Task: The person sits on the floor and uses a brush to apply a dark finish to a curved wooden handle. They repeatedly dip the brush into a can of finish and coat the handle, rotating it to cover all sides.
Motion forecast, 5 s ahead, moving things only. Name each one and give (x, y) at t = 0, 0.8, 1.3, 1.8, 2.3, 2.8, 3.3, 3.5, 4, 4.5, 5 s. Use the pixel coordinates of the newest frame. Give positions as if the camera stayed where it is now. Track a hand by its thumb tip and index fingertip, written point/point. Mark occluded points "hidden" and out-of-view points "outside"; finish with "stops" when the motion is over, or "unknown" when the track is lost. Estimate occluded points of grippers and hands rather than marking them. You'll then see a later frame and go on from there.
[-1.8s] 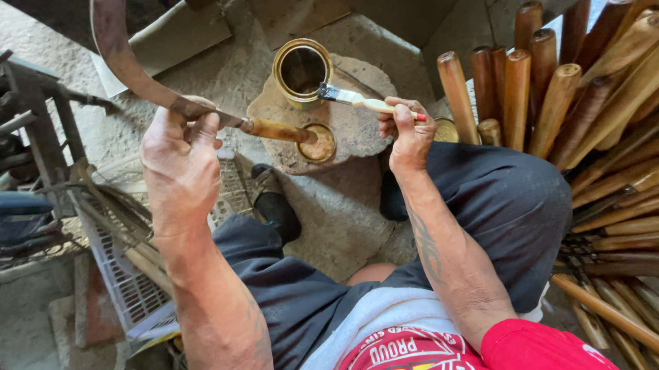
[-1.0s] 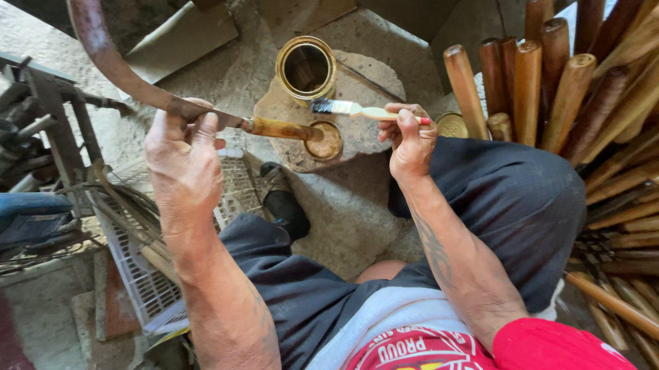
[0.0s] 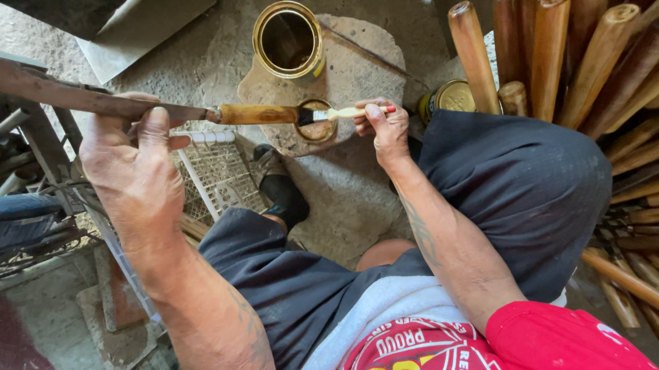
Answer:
curved sickle with wooden handle: (139, 109) (138, 109) (118, 106) (125, 106) (132, 105) (119, 103) (115, 107) (115, 108) (119, 110) (123, 107) (125, 106)
paintbrush with red-tipped handle: (345, 113) (339, 106) (311, 104) (297, 87) (340, 105) (354, 110) (342, 106) (326, 109) (294, 101) (305, 89) (309, 94)
left hand: (161, 102)/(150, 90) (167, 114)/(159, 101) (170, 110)/(165, 98) (183, 96)/(169, 101) (168, 90)/(160, 97) (151, 88)/(130, 90) (151, 97)/(139, 92) (155, 99)/(148, 93) (168, 103)/(160, 96) (173, 100)/(167, 89) (175, 103)/(172, 92)
right hand: (369, 103)/(357, 103) (350, 97)/(342, 97) (329, 93)/(316, 95) (342, 70)/(322, 76) (362, 91)/(351, 94) (366, 96)/(358, 98) (351, 95)/(343, 98) (339, 100)/(330, 105) (313, 87)/(299, 92) (343, 72)/(326, 76) (356, 76)/(340, 80)

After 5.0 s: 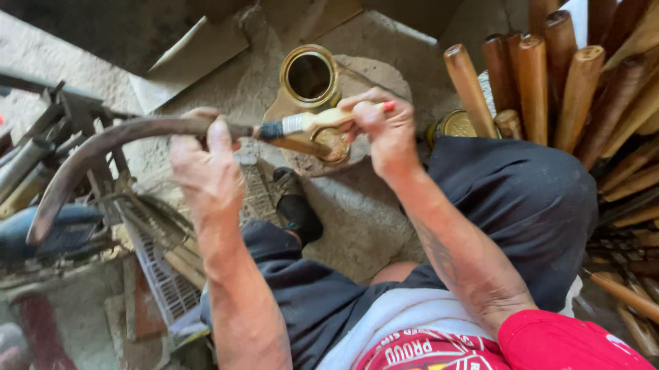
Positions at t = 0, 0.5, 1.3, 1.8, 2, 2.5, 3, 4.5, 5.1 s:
curved sickle with wooden handle: (180, 125) (185, 125) (168, 126) (205, 121) (205, 117) (202, 116) (190, 109) (214, 98) (194, 117)
paintbrush with red-tipped handle: (323, 119) (353, 135) (354, 137) (337, 133) (335, 129) (361, 122) (319, 69) (371, 97) (348, 125)
left hand: (218, 124)/(215, 116) (206, 118)/(201, 110) (196, 120)/(195, 115) (245, 126)/(239, 115) (252, 128)/(243, 114) (255, 131)/(254, 123) (252, 121)/(245, 120) (267, 106)/(257, 108) (242, 114)/(236, 120)
right hand: (362, 105)/(349, 108) (368, 124)/(361, 127) (362, 126)/(355, 130) (353, 125)/(342, 126) (358, 119)/(344, 119) (394, 109)/(379, 112) (323, 56)/(317, 61) (399, 88)/(389, 87) (387, 120)/(374, 118)

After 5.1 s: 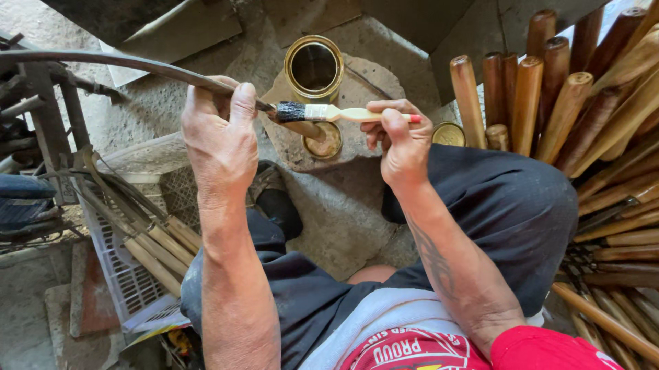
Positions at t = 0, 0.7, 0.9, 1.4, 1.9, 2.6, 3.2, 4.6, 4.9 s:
curved sickle with wooden handle: (196, 80) (195, 81) (196, 82) (210, 85) (217, 89) (208, 99) (232, 88) (258, 83) (268, 79)
paintbrush with red-tipped handle: (350, 114) (361, 137) (364, 137) (346, 130) (346, 117) (349, 121) (376, 111) (397, 98) (398, 98)
left hand: (249, 85)/(240, 90) (224, 69)/(215, 74) (223, 74)/(215, 79) (254, 90)/(245, 92) (264, 99)/(254, 97) (239, 106)/(227, 82) (258, 96)/(259, 96) (283, 96)/(282, 95) (291, 93)/(287, 91)
right hand: (390, 113)/(376, 110) (379, 129)/(372, 128) (377, 129)/(370, 130) (362, 125)/(353, 125) (375, 110)/(361, 109) (382, 112)/(369, 111) (412, 106)/(398, 105) (437, 100)/(422, 96) (438, 99)/(424, 95)

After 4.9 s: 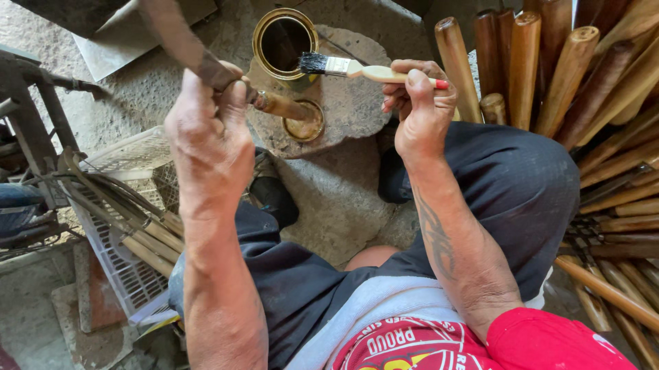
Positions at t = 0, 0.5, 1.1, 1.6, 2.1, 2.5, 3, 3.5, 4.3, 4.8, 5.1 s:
curved sickle with wooden handle: (208, 68) (221, 63) (232, 70) (171, 69) (149, 75) (146, 82) (152, 80) (156, 80) (156, 80) (160, 78) (146, 75)
paintbrush with red-tipped handle: (373, 73) (373, 73) (364, 80) (351, 87) (309, 92) (319, 106) (343, 111) (326, 111) (330, 97) (338, 114) (337, 89)
left hand: (238, 81)/(233, 80) (248, 77)/(245, 74) (258, 86)/(248, 78) (206, 81)/(201, 75) (184, 84)/(181, 80) (186, 92)/(180, 90) (202, 86)/(195, 76) (199, 91)/(194, 78) (204, 77)/(189, 75) stops
right hand: (416, 72)/(401, 68) (416, 73)/(399, 68) (403, 77)/(388, 74) (393, 82)/(375, 80) (357, 85)/(340, 83) (352, 99)/(339, 97) (359, 100)/(350, 100) (338, 103)/(330, 104) (361, 89)/(347, 89) (357, 102)/(346, 103) (365, 82)/(354, 83)

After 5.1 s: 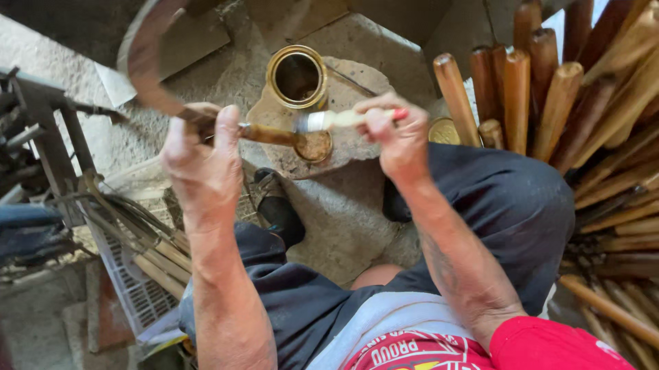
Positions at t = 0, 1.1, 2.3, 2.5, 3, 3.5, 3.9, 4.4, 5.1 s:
curved sickle with wooden handle: (185, 113) (189, 104) (202, 99) (199, 96) (197, 112) (153, 132) (140, 140) (135, 149) (148, 149)
paintbrush with red-tipped handle: (348, 119) (321, 75) (350, 117) (339, 124) (349, 117) (342, 132) (349, 135) (351, 135) (313, 144)
left hand: (232, 110)/(222, 112) (207, 99)/(211, 98) (246, 96)/(225, 105) (251, 99)/(227, 103) (252, 111)/(239, 115) (194, 114)/(188, 126) (167, 116)/(165, 129) (162, 127)/(166, 136) (185, 143)/(172, 131)
right hand: (373, 113)/(363, 114) (333, 59)/(324, 61) (394, 112)/(377, 109) (378, 116)/(363, 112) (391, 115)/(377, 113) (368, 124)/(358, 122) (369, 124)/(362, 123) (365, 127)/(357, 127) (328, 140)/(318, 139)

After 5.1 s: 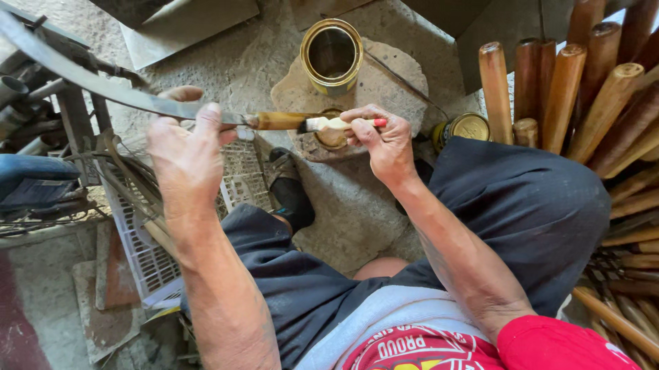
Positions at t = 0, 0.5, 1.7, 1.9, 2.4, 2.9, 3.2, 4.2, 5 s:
curved sickle with wooden handle: (175, 108) (184, 107) (181, 106) (174, 103) (185, 101) (204, 109) (198, 111) (216, 99) (199, 87)
paintbrush with red-tipped handle: (340, 123) (338, 120) (372, 129) (374, 125) (348, 123) (337, 113) (350, 101) (374, 93) (362, 107)
left hand: (212, 106)/(200, 92) (237, 111)/(223, 106) (229, 104)/(214, 100) (217, 91)/(205, 99) (231, 95)/(216, 99) (251, 101)/(239, 91) (244, 106)/(230, 85) (276, 115)/(266, 101) (245, 94)/(231, 87)
right hand: (356, 120)/(346, 118) (377, 116)/(360, 113) (390, 118)/(381, 118) (387, 119)/(380, 118) (367, 117)/(355, 116) (374, 107)/(356, 105) (386, 102)/(367, 96) (415, 85)/(395, 84) (398, 91)/(381, 95)

